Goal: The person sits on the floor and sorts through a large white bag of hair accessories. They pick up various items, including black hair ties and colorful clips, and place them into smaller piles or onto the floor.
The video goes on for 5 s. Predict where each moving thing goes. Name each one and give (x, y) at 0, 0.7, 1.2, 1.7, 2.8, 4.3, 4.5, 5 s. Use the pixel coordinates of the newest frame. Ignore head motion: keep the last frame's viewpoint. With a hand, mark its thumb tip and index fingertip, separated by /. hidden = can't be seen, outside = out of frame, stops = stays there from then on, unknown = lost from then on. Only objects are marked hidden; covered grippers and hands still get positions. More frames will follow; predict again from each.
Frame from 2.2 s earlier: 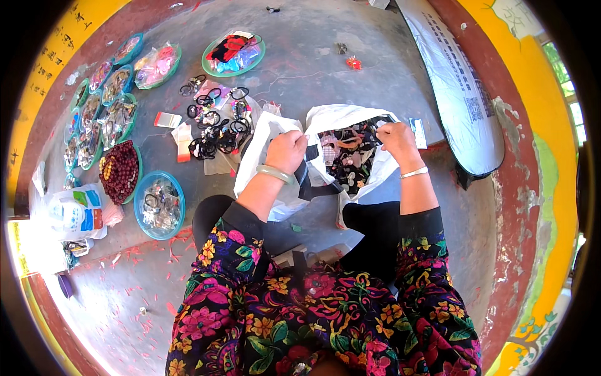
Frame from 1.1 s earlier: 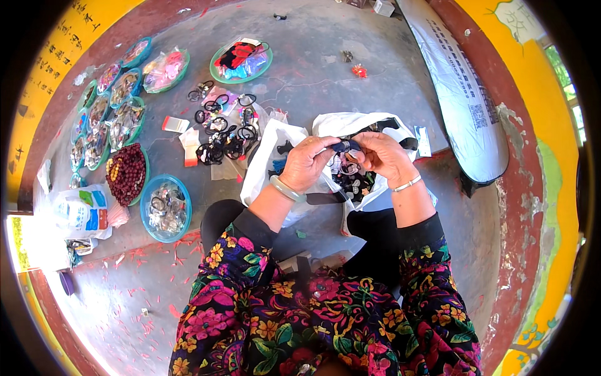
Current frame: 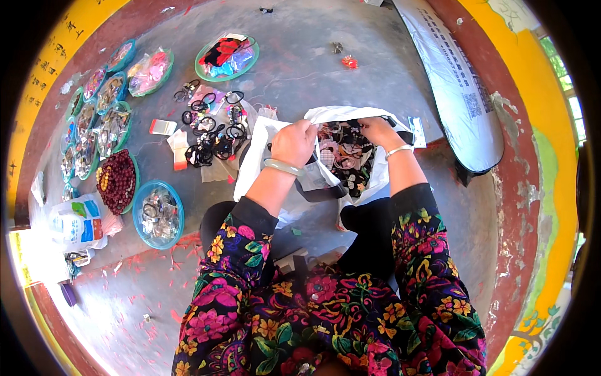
large white bag with black handles: (353, 154) (343, 140) (347, 153) (357, 158) (368, 161) (361, 150) (355, 149) (347, 144)
smaller white bag: (265, 165) (265, 165) (265, 165) (265, 165) (265, 165) (278, 174) (276, 173) (270, 166)
navy blue hair bow: hidden hidden hidden hidden (329, 143) (264, 181) hidden hidden
black hair accessory: hidden hidden hidden (370, 142) (380, 133) hidden hidden hidden
left hand: (315, 127)/(306, 133) (312, 128)/(304, 138) (311, 126)/(303, 136) (310, 145)/(306, 133) (332, 147)/(339, 140) (270, 183)/(265, 176) (258, 181)/(249, 171) (358, 167)/(356, 163)
right hand: (361, 129)/(358, 122) (320, 114)/(323, 115) (341, 135)/(340, 125) (367, 148)/(365, 146) (378, 142)/(369, 134) (335, 191)/(334, 183) (381, 145)/(378, 141) (401, 127)/(398, 120)

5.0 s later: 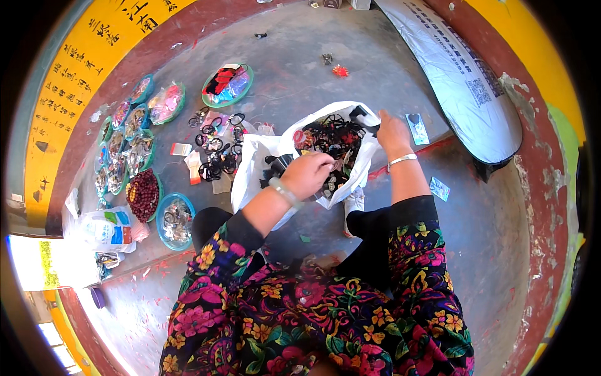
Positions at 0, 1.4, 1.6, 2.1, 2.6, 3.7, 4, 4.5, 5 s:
large white bag with black handles: (332, 149) (331, 155) (329, 159) (322, 161) (323, 155) (319, 142) (318, 149) (321, 152) (314, 152)
left hand: (329, 167)/(330, 164) (304, 190)/(312, 185) (298, 200)/(304, 197) (292, 195)/(300, 189) (342, 176)/(346, 164) (356, 168)/(361, 157) (360, 177)/(367, 168) (331, 145)/(331, 141) (301, 141)/(296, 135)
right hand: (385, 124)/(382, 118) (385, 104)/(382, 107) (390, 101)/(384, 106) (389, 107)/(384, 108) (380, 100)/(379, 97) (381, 95)/(379, 89) (389, 98)/(387, 91) stops

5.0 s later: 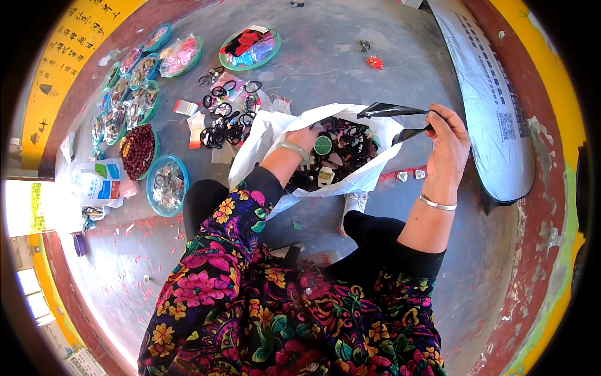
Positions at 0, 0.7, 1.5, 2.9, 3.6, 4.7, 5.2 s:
large white bag with black handles: (336, 150) (330, 156) (335, 151) (319, 154) (324, 156) (341, 159) (339, 157)
left hand: (319, 128)/(315, 120) (342, 201)/(349, 195) (329, 139)/(334, 135) (275, 180)/(274, 173) (270, 160)/(269, 167) (294, 167)/(293, 165) (281, 184)/(283, 171)
right hand: (433, 114)/(433, 106) (429, 117)/(428, 110) (426, 122)/(424, 114) (421, 115)/(417, 110) (415, 121)/(418, 107) (432, 108)/(440, 95) (355, 159)/(354, 150)

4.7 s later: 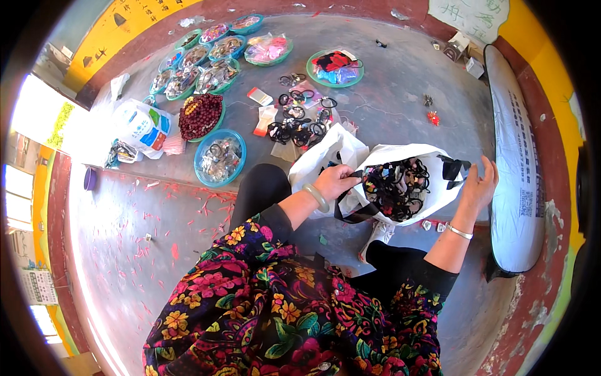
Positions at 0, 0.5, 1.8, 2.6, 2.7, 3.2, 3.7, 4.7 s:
bunch of black hair ties with colorful charms: hidden hidden (386, 175) (398, 170) (401, 169) (410, 176) stops
left hand: (358, 180)/(356, 179) (342, 190)/(345, 182) (379, 159)/(382, 163) (386, 148)/(392, 154) (388, 150)/(395, 152) (386, 160)/(387, 157) (397, 184)/(402, 178) (395, 170)/(399, 169)
right hand: (475, 166)/(484, 157) (413, 187)/(413, 180) (369, 222)/(367, 220) (405, 184)/(405, 171) (414, 181)/(412, 173) (424, 175)/(417, 172) (433, 170)/(426, 172) (430, 170)/(426, 179)

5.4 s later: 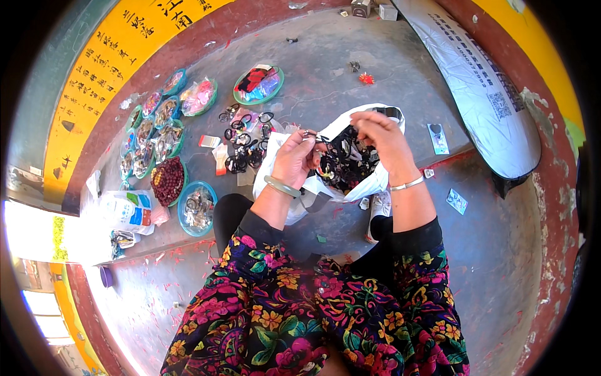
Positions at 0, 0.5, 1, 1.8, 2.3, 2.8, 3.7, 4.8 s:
bunch of black hair ties with colorful charms: (327, 149) (340, 145) (336, 150) (333, 154) (338, 144) (330, 147) (343, 136) (336, 145)
left hand: (311, 138)/(313, 135) (326, 144)/(329, 142) (336, 165)/(337, 145) (321, 158)/(332, 152) (317, 148)/(325, 140) (318, 145)/(320, 134) (336, 148)/(330, 130) (320, 141)/(322, 133)
right hand: (360, 124)/(354, 119) (345, 135)/(344, 136) (344, 134)/(344, 135) (347, 134)/(349, 129) (362, 122)/(360, 116) (344, 130)/(344, 132) (339, 136)/(340, 134) (349, 135)/(346, 136)

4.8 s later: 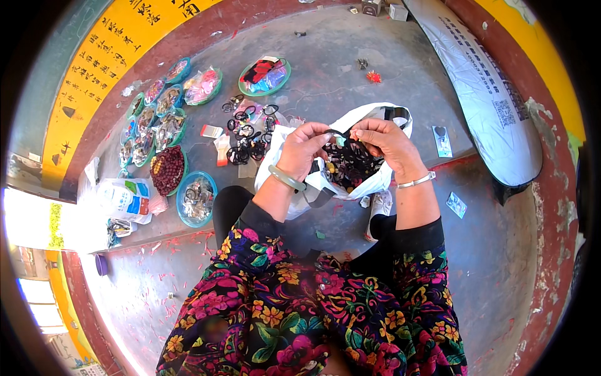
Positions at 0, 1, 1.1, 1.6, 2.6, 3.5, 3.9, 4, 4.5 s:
smaller white bag: (281, 166) (281, 166) (281, 166) (281, 166) (281, 166) (289, 174) (290, 175) (290, 176) (289, 170)
bunch of black hair ties with colorful charms: (344, 141) (342, 126) (339, 129) (351, 136) (278, 135) (254, 168) (260, 173) (259, 172) (258, 159)
left hand: (327, 137)/(330, 129) (305, 127)/(313, 129) (310, 127)/(319, 128) (323, 140)/(320, 123) (289, 148)/(288, 143) (267, 178)/(258, 181) (273, 184)/(263, 181) (271, 183)/(264, 180) (254, 174)/(255, 164)
right hand: (358, 132)/(354, 133) (348, 138)/(349, 107) (342, 145)/(341, 111) (359, 149)/(350, 128) (311, 141)/(306, 116) outside outside outside (292, 186)/(290, 177)

